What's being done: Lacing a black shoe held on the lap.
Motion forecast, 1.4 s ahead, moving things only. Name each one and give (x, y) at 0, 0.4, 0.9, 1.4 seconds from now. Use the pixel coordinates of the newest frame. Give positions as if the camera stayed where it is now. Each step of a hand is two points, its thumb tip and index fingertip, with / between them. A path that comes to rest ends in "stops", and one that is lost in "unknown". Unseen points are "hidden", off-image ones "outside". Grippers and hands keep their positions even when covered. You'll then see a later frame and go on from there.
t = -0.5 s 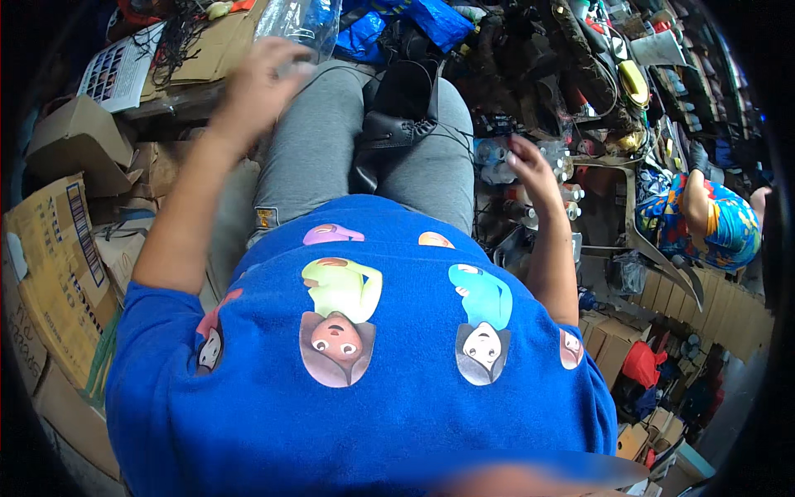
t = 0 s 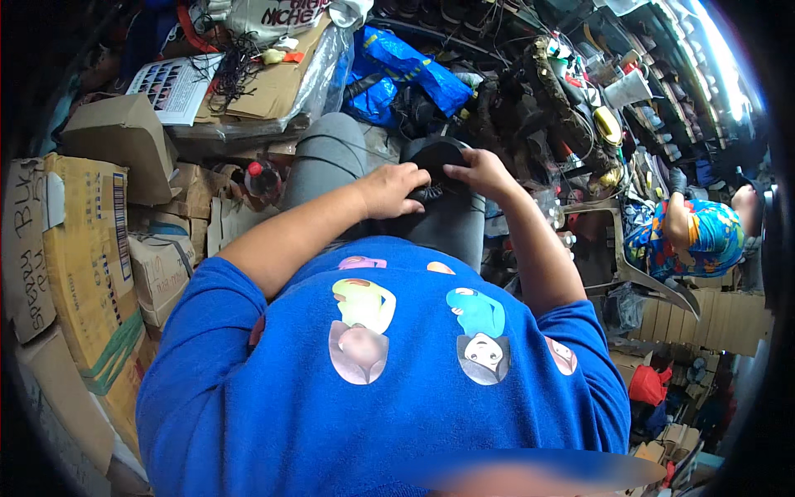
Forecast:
left hand: (419, 209)/(423, 186) (417, 212)/(417, 185) (417, 205)/(404, 186) (437, 173)/(435, 165)
right hand: (444, 171)/(456, 170) (447, 174)/(455, 175) (435, 163)/(441, 171) (441, 190)/(443, 198)

